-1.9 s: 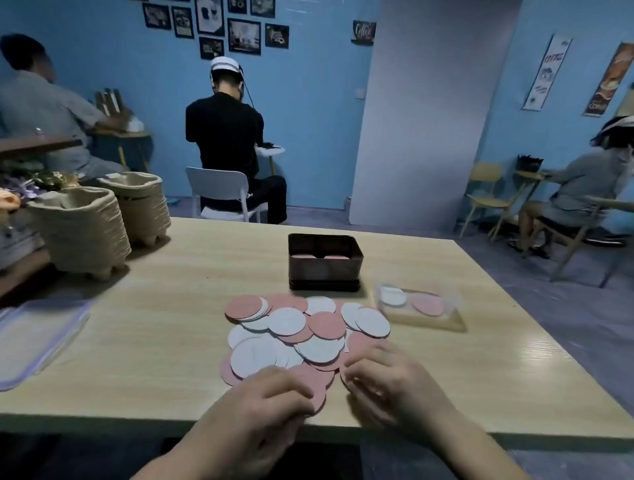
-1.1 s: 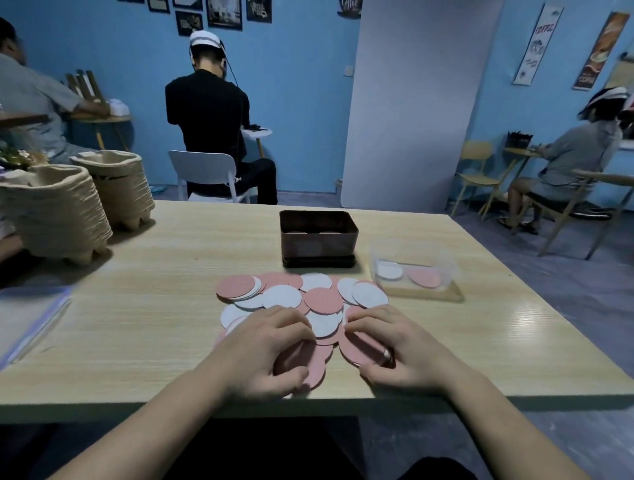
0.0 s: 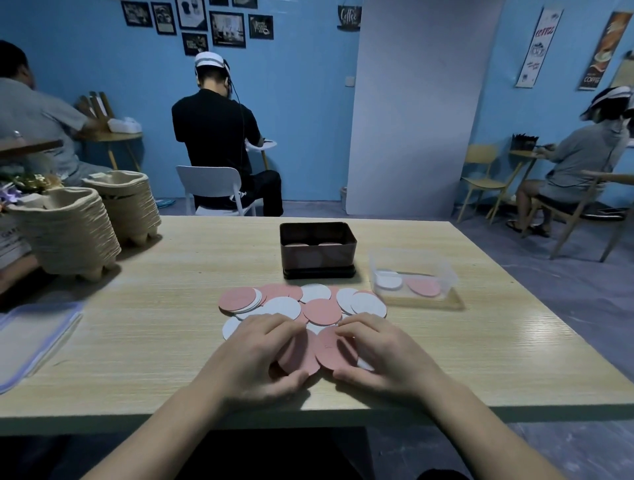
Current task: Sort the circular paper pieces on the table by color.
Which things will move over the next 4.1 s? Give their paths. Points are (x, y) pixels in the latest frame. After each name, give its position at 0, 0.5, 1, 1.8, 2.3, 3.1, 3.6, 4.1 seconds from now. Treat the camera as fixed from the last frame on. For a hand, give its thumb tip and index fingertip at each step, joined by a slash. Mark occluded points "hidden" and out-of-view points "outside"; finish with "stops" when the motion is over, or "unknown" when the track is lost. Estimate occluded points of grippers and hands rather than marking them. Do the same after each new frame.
stack of pink and white paper circles: (337, 348) (337, 341) (335, 340) (313, 329) (313, 331) (349, 321) (358, 311) (329, 306)
pink paper circle: (299, 353) (299, 356) (300, 339) (312, 328) (313, 331) (349, 320) (358, 310) hidden
left hand: (305, 376)/(307, 332) (305, 385)/(307, 334) (304, 365)/(302, 317) (295, 341)/(300, 330) (297, 341)/(302, 330) (315, 343)/(314, 333) (323, 323)/(321, 302) (319, 314)/(317, 299)
right hand: (333, 372)/(335, 331) (332, 366)/(337, 330) (329, 365)/(335, 323) (315, 350)/(320, 330) (315, 357)/(317, 336) (344, 343)/(354, 329) (355, 331)/(361, 317) (335, 330)/(336, 300)

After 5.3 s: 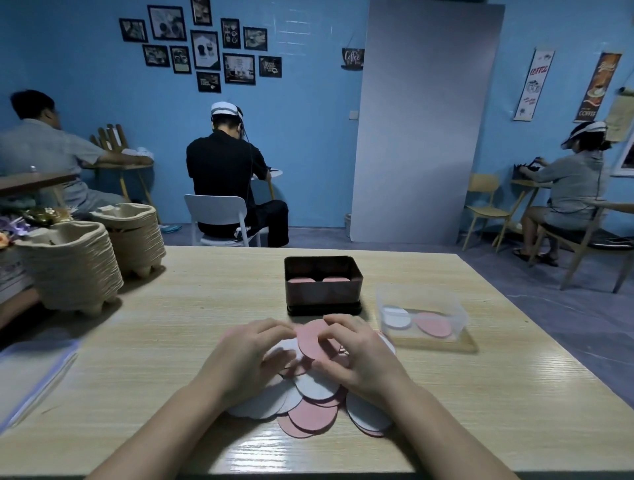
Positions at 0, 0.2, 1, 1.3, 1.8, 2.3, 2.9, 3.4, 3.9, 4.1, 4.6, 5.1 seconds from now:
stack of pink and white paper circles: (318, 339) (320, 342) (322, 342) (324, 338) (291, 344) (299, 344) (305, 367) (310, 364) stops
left hand: (292, 352)/(295, 339) (258, 354)/(259, 346) (279, 365)/(283, 335) (280, 363)/(277, 331) (285, 368)/(283, 333) (276, 357)/(283, 338) (245, 425)/(254, 374) (281, 391)/(279, 344) (286, 381)/(286, 349) (283, 383)/(289, 362) (262, 415)/(263, 364) (257, 398)/(259, 347)
right hand: (315, 363)/(323, 343) (316, 367)/(324, 346) (317, 366)/(324, 344) (320, 359)/(324, 335) (289, 368)/(292, 340) (293, 370)/(300, 343) (298, 401)/(309, 371) (298, 396)/(307, 362) (305, 391)/(313, 361) stops

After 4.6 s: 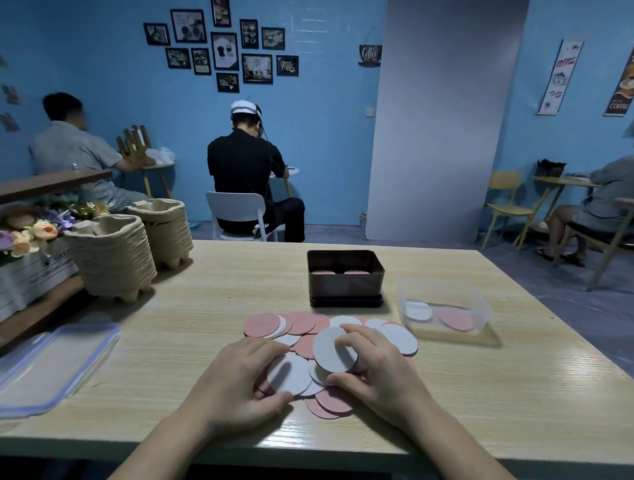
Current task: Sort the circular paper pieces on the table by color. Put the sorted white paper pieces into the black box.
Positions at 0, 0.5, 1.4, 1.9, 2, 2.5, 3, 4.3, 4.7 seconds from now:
stack of pink and white paper circles: (335, 349) (335, 349) (336, 348) (332, 352) (332, 351) (338, 335) (349, 268) (323, 269) (324, 272)
left hand: (291, 397)/(291, 349) (286, 381)/(287, 332) (317, 371)/(322, 332) (306, 366)/(316, 349) (306, 364)/(316, 349) (314, 350)/(322, 326) (317, 289)/(321, 268) (313, 291)/(317, 272) (310, 309)/(313, 299)
right hand: (328, 380)/(339, 353) (329, 379)/(340, 353) (331, 379)/(339, 349) (328, 384)/(337, 355) (329, 381)/(335, 354) (336, 360)/(345, 337) (345, 283)/(355, 269) (325, 263)/(330, 260) (337, 307)/(336, 296)

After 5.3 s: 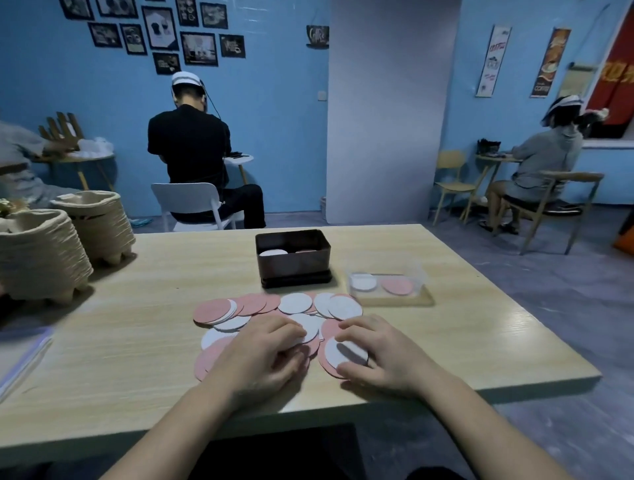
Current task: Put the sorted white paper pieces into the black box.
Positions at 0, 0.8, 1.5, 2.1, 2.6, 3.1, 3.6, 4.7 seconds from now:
stack of pink and white paper circles: (346, 354) (367, 332) (332, 333) (328, 328) (358, 331) (367, 331) (371, 325) (338, 330)
left hand: (304, 350)/(304, 340) (341, 374)/(335, 342) (322, 354)/(319, 324) (312, 348)/(311, 333) (323, 359)/(322, 335) (339, 367)/(336, 337) (337, 371)/(331, 335) (318, 341)/(319, 332)
right hand: (339, 366)/(338, 341) (367, 350)/(367, 320) (333, 349)/(329, 312) (331, 347)/(332, 326) (353, 352)/(358, 329) (363, 354)/(367, 333) (364, 345)/(369, 326) (338, 352)/(336, 326)

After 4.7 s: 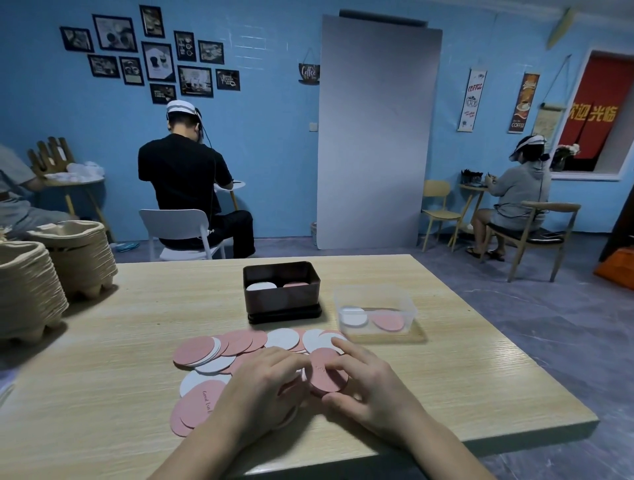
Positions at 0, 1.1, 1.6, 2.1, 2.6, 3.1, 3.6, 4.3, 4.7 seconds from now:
stack of pink and white paper circles: (327, 370) (299, 362) (301, 359) (293, 354) (266, 364) (269, 357) (292, 353) (273, 364) (271, 360)
left hand: (305, 385)/(307, 375) (255, 389)/(265, 369) (259, 387)/(254, 350) (252, 379)/(252, 343) (257, 387)/(258, 356) (246, 372)/(255, 355) (259, 395)/(257, 356) (263, 392)/(258, 365) (253, 382)/(251, 361)
right hand: (326, 398)/(325, 368) (293, 387)/(300, 361) (294, 385)/(300, 361) (288, 379)/(295, 358) (260, 388)/(263, 357) (266, 386)/(271, 360) (287, 379)/(295, 358) (274, 393)/(276, 362) (281, 384)/(285, 359)

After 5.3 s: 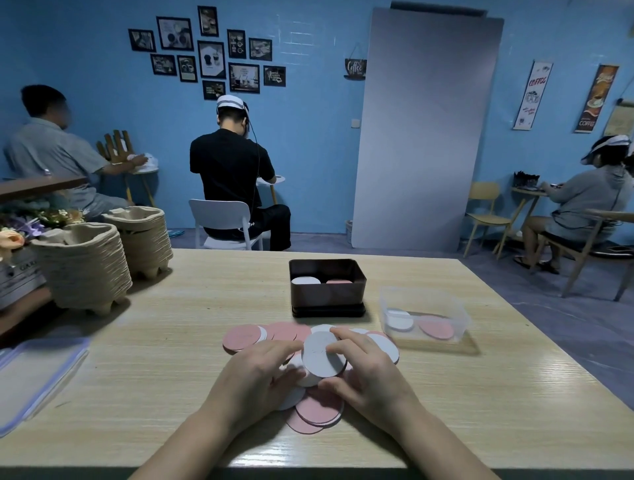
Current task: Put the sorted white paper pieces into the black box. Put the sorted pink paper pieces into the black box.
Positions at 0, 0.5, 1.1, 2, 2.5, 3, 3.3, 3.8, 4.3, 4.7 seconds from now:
stack of pink and white paper circles: (324, 354) (312, 349) (303, 360) (300, 357) (300, 357) (300, 364) (305, 352) (341, 273) (341, 265) (341, 272)
left hand: (302, 369)/(304, 348) (283, 357)/(286, 341) (242, 405)/(243, 361) (284, 382)/(282, 346) (279, 378)/(283, 352) (279, 383)/(285, 355) (282, 371)/(286, 347) (302, 299)/(304, 281) (304, 287)/(304, 287) (304, 288)/(304, 286)
right hand: (323, 383)/(330, 357) (305, 374)/(316, 350) (297, 387)/(306, 363) (298, 383)/(304, 357) (296, 387)/(303, 358) (297, 393)/(302, 365) (298, 379)/(309, 356) (335, 288)/(346, 275) (328, 278)/(346, 267) (332, 275)/(347, 267)

